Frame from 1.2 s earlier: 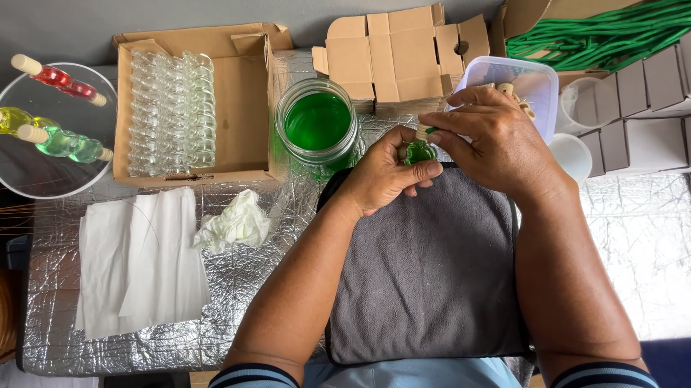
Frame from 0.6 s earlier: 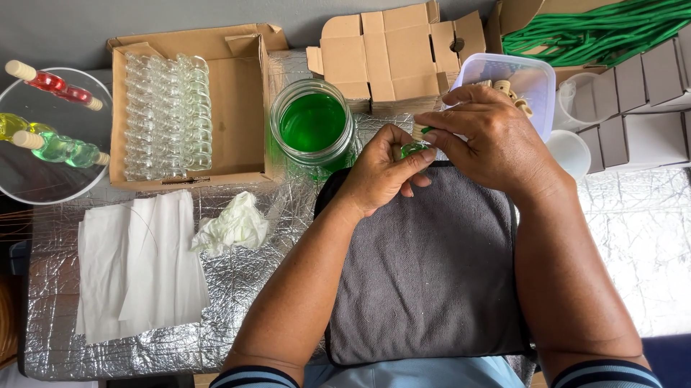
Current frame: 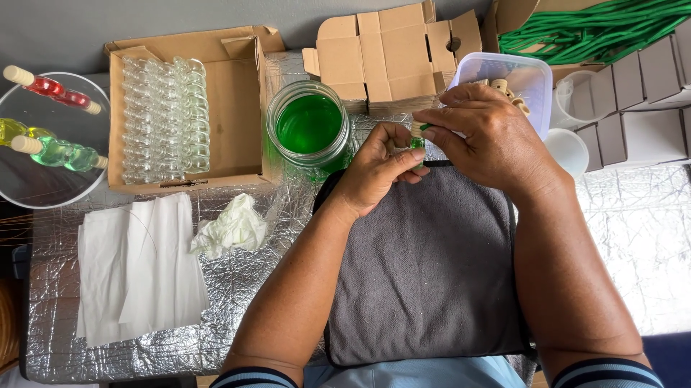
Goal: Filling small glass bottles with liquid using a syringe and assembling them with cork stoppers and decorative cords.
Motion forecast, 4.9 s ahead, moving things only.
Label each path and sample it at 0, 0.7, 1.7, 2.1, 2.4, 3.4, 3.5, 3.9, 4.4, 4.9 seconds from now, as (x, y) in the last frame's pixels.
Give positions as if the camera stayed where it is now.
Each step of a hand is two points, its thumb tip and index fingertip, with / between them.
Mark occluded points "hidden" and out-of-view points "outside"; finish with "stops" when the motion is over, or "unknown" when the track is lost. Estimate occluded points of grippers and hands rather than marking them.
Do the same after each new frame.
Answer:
left hand: (421, 152)/(410, 138) (432, 154)/(419, 136) (418, 151)/(404, 146) (426, 155)/(411, 134) (431, 158)/(424, 133) (429, 153)/(409, 148) (427, 153)/(407, 148) (416, 159)/(406, 147) (430, 163)/(419, 138) (427, 166)/(425, 148)

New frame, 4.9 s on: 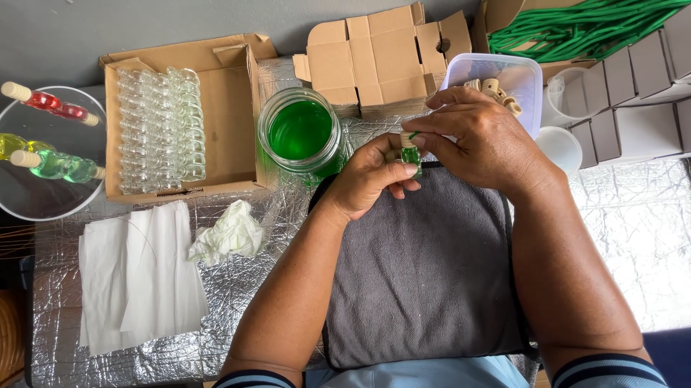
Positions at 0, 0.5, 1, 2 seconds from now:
left hand: (419, 168)/(417, 150) (425, 168)/(406, 155) (412, 160)/(399, 151) (424, 166)/(414, 148)

